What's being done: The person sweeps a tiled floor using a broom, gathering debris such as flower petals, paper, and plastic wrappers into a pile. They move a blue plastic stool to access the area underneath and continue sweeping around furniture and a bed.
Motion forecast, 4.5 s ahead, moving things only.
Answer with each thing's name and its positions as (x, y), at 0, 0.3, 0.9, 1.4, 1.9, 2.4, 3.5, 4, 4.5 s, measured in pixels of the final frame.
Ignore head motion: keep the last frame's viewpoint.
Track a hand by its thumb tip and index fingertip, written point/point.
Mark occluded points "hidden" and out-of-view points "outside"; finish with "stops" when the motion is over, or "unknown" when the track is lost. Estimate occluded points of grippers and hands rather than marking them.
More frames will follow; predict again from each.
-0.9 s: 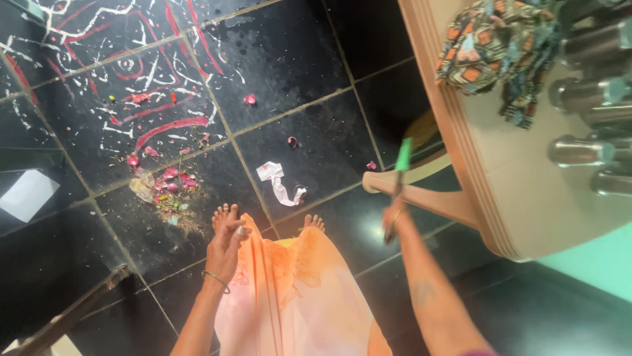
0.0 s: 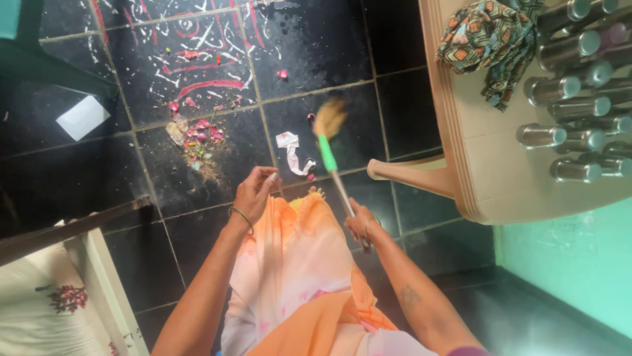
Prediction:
grass broom with green collar and metal handle: (333, 170) (329, 197) (280, 203) (295, 173) (307, 183) (320, 185) (348, 205) (337, 160) (301, 163)
crumpled white paper strip: (292, 155) (292, 155) (261, 131) (241, 117) stops
round pink onion piece: (283, 74) (283, 74) (283, 74) (283, 74) (283, 74) (283, 74) (283, 74) (283, 74) (205, 75)
small pink onion peel: (311, 178) (264, 139) stops
dark purple onion piece: (311, 118) (227, 104) (225, 96) stops
left hand: (273, 177)/(276, 174) (239, 196)/(244, 192) (297, 231)/(281, 216) (287, 228)/(284, 198) (293, 231)/(298, 203) (305, 228)/(310, 199) (300, 211)/(303, 208) (252, 202)/(255, 197) (241, 298)/(258, 283)
right hand: (347, 222)/(350, 198) (346, 275)/(350, 241) (289, 279)/(300, 253) (410, 190)/(414, 161) (426, 194)/(433, 190) (385, 218)/(400, 212) (352, 269)/(362, 249) (317, 194)/(326, 188) (310, 223)/(319, 205)

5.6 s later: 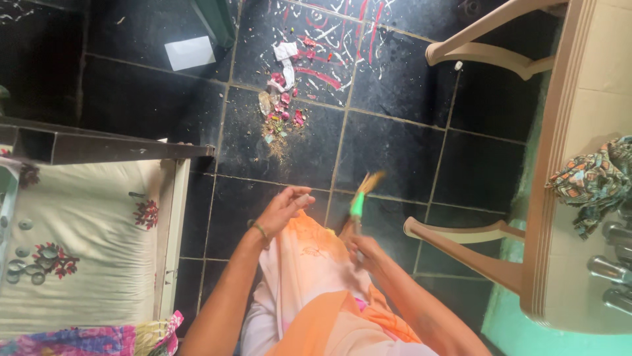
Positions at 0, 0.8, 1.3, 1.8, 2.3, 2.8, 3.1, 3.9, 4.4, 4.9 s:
grass broom with green collar and metal handle: (355, 214) (382, 167) (411, 86) (401, 42) (429, 14) outside outside outside outside outside
left hand: (306, 197)/(309, 192) (330, 148)/(333, 150) (382, 96)/(379, 104) (430, 40)/(422, 50) outside outside outside outside outside outside
right hand: (349, 237)/(354, 243) (377, 186)/(381, 189) (417, 141)/(417, 128) (422, 96)/(414, 85) (434, 51)/(433, 52) outside outside outside outside outside

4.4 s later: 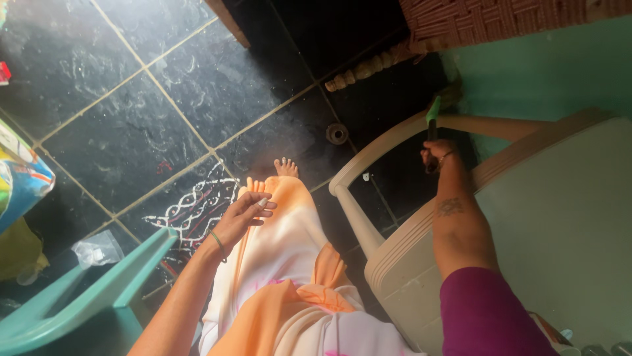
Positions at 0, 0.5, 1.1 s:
grass broom with green collar and metal handle: (433, 121) (402, 144) (337, 172)
left hand: (262, 201)/(269, 198) (282, 175)/(287, 172) (227, 110)/(229, 96)
right hand: (421, 139)/(421, 144) (469, 181)/(462, 160) (409, 204)/(399, 183)

